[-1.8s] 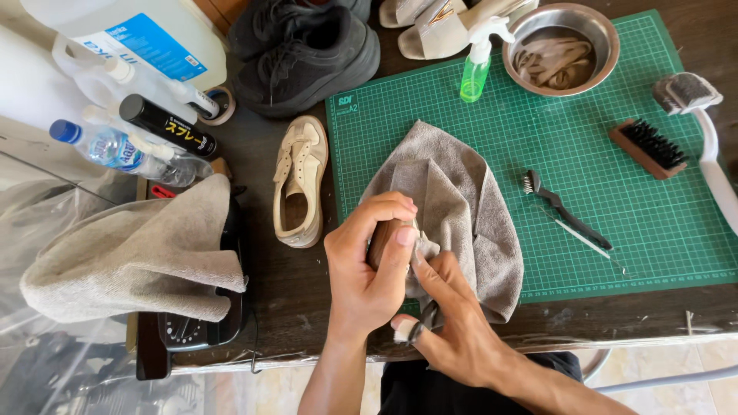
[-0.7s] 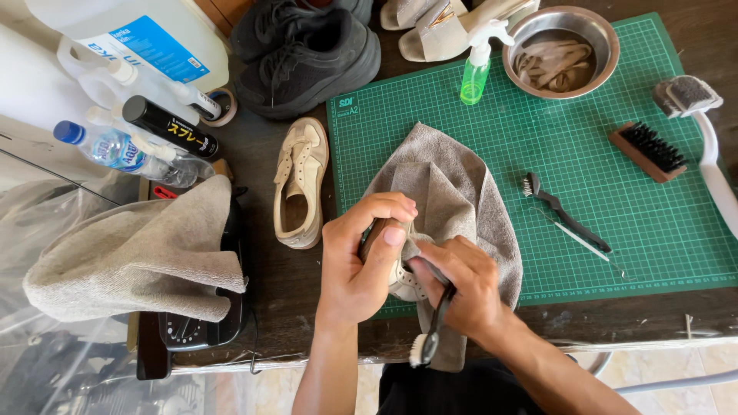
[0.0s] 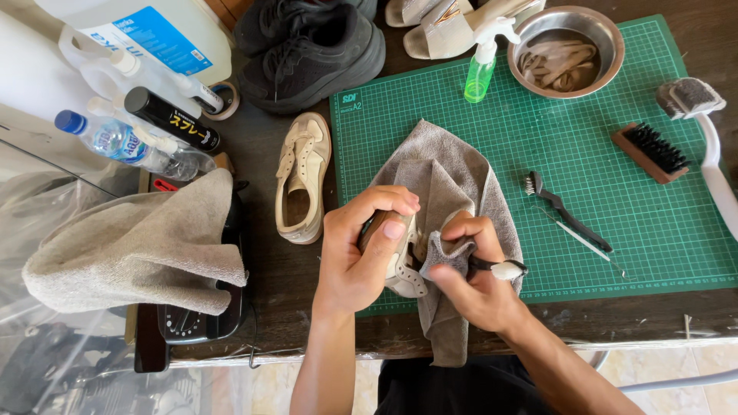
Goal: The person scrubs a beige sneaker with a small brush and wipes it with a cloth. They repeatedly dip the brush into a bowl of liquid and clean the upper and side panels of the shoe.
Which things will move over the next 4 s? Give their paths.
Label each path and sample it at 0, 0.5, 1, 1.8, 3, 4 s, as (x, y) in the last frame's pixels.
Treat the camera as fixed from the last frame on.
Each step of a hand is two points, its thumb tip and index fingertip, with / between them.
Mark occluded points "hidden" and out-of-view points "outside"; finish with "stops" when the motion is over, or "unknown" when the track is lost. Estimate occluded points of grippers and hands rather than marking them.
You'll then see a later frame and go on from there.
beige sneaker with gum sole: (400, 261) (379, 251) (373, 245) (407, 234) (408, 228) (398, 222)
grey-brown cleaning cloth: (447, 219) (451, 222) (450, 221) (451, 243) (454, 244) (447, 244)
small black brush with white bristles: (484, 265) (448, 291) (452, 332) (510, 281) (554, 278) (480, 294)
left hand: (397, 220)/(411, 216) (377, 208)/(378, 162) (422, 273)/(412, 293) (434, 253)/(442, 238) (434, 247)/(445, 227) (421, 244)/(422, 220)
right hand: (433, 262)/(448, 239) (420, 255)/(425, 248) (420, 285)/(428, 281) (462, 244)/(461, 236) (485, 238)/(486, 239) (458, 233)/(450, 214)

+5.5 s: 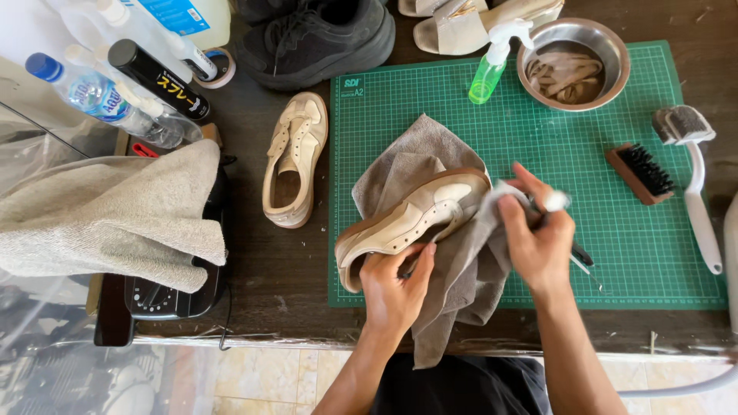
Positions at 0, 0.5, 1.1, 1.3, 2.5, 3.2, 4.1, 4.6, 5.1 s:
beige sneaker with gum sole: (409, 221) (405, 228) (403, 238) (405, 233) (418, 221) (418, 225) (421, 236) (426, 236) (425, 241)
small black brush with white bristles: (542, 210) (512, 205) (517, 224) (530, 221) (461, 247) (608, 126) (583, 78) (635, 81) (618, 93)
left hand: (435, 245)/(430, 245) (399, 255)/(381, 228) (402, 261)/(421, 233) (381, 235)/(410, 210) (384, 212)/(428, 199) (414, 219)/(434, 206) (406, 241)/(441, 226) (405, 234)/(442, 212) (403, 235)/(431, 225)
right hand: (507, 201)/(516, 169) (477, 201)/(472, 191) (478, 214)/(474, 197) (504, 200)/(487, 185) (468, 248)/(470, 207) (638, 138)/(608, 162) (594, 76)/(601, 82) (634, 72)/(630, 78) (616, 94)/(619, 93)

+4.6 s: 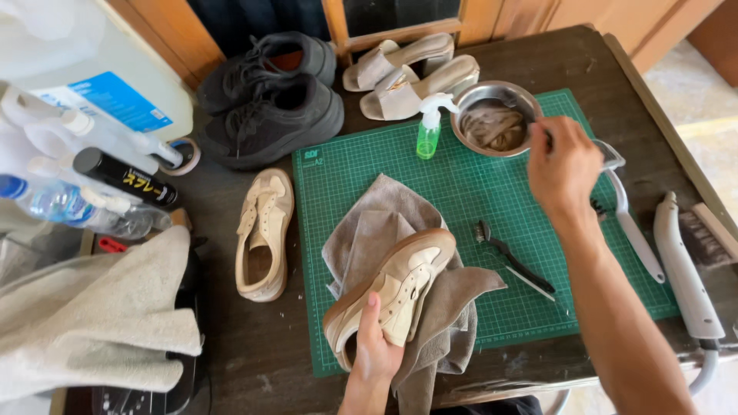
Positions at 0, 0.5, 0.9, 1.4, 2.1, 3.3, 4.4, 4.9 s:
beige sneaker with gum sole: (392, 290) (394, 294) (382, 290) (379, 289) stops
small black brush with white bristles: (542, 131) (533, 141) (531, 126) (465, 262) (428, 269) (441, 253) (442, 253) (433, 264)
left hand: (371, 293)/(404, 265) (372, 292)/(399, 276) (369, 290)/(403, 277) (359, 286)/(382, 265) (359, 283)/(383, 260) (355, 281)/(379, 263) stops
right hand: (539, 125)/(538, 129) (531, 142)/(534, 141) (538, 134)/(537, 134) (463, 257)/(465, 262) (432, 242)/(445, 259) (454, 226)/(462, 245) (458, 225)/(467, 245) (444, 235)/(451, 253)

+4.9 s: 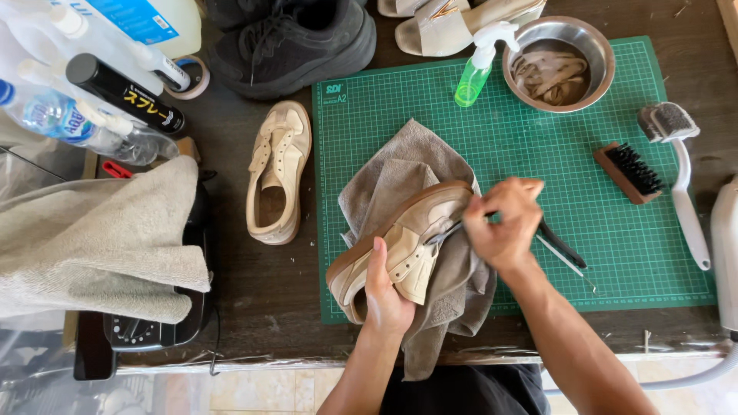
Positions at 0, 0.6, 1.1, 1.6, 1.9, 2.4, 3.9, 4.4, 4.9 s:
small black brush with white bristles: (461, 226) (475, 217) (470, 219) (452, 236) (446, 245) (434, 254) (449, 244) stops
left hand: (383, 232)/(406, 213) (375, 232)/(402, 217) (377, 234)/(406, 218) (378, 234)/(402, 217) (351, 238)/(385, 215) (353, 240)/(396, 214) (357, 253)/(385, 221) (347, 256)/(378, 223) (356, 255)/(387, 217)
right hand: (479, 196)/(484, 216) (497, 189)/(503, 212) (491, 191)/(495, 211) (469, 202)/(479, 222) (462, 213)/(470, 233) (445, 221)/(456, 243) (464, 214)/(476, 235) (469, 212)/(482, 236) (466, 210)/(477, 233)

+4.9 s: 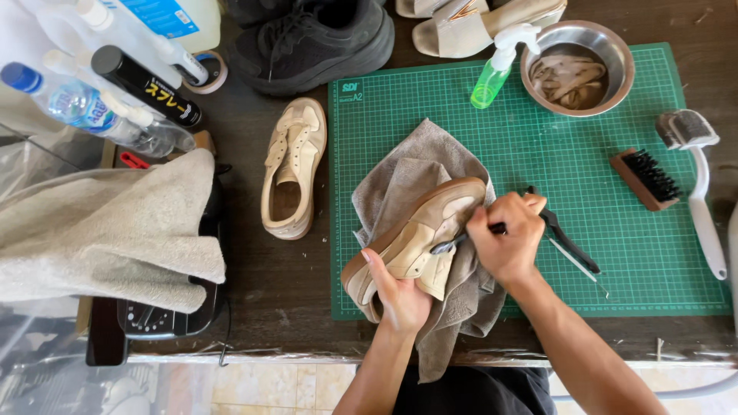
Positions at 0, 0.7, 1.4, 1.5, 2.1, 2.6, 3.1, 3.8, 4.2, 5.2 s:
small black brush with white bristles: (465, 236) (450, 247) (445, 250) (468, 229) (481, 221) (487, 218) (492, 215) (475, 229) (452, 247) (464, 237)
left hand: (371, 248)/(402, 213) (365, 244)/(396, 212) (364, 243)/(398, 208) (362, 243)/(399, 210) (369, 239)/(397, 213) (366, 243)/(394, 214) (362, 238)/(393, 210) (370, 235)/(403, 207) (381, 229)/(408, 210) (361, 241)/(398, 216)
right hand: (482, 208)/(492, 231) (464, 220)/(474, 240) (455, 217)/(470, 244) (488, 200)/(496, 222) (503, 193)/(507, 216) (509, 192)/(515, 214) (517, 185)/(521, 212) (491, 199)/(503, 222) (472, 211)/(483, 235) (481, 203)/(493, 230)

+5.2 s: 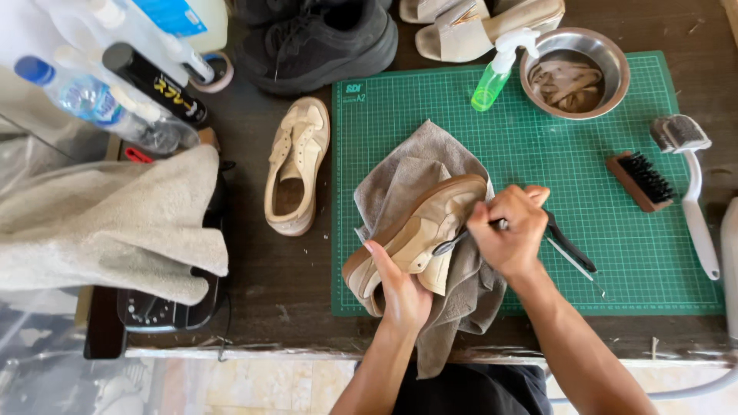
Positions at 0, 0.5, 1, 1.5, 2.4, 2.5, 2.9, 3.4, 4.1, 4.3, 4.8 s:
grey-brown cleaning cloth: (455, 261) (455, 261) (455, 261) (455, 261) (455, 261) (455, 261) (455, 261) (487, 239) (476, 237) (466, 239) (485, 235)
small black brush with white bristles: (466, 234) (454, 244) (446, 254) (449, 251) (473, 223) (482, 213) (571, 197) (545, 300) (487, 303) (441, 337) (503, 296)
left hand: (365, 237)/(401, 214) (360, 242)/(402, 212) (376, 234)/(404, 216) (379, 230)/(408, 213) (376, 232)/(400, 209) (375, 232)/(399, 210) (372, 238)/(399, 212) (381, 246)/(398, 213) (383, 255)/(412, 227) (386, 253)/(437, 228) (387, 257)/(404, 221)
right hand: (482, 202)/(494, 227) (472, 210)/(483, 235) (460, 220)/(473, 242) (465, 217)/(478, 240) (491, 195)/(499, 217) (503, 188)/(509, 209) (595, 205)/(558, 199) (518, 247)/(509, 247) (480, 266)/(483, 248) (441, 287)/(434, 284) (499, 255)/(490, 251)

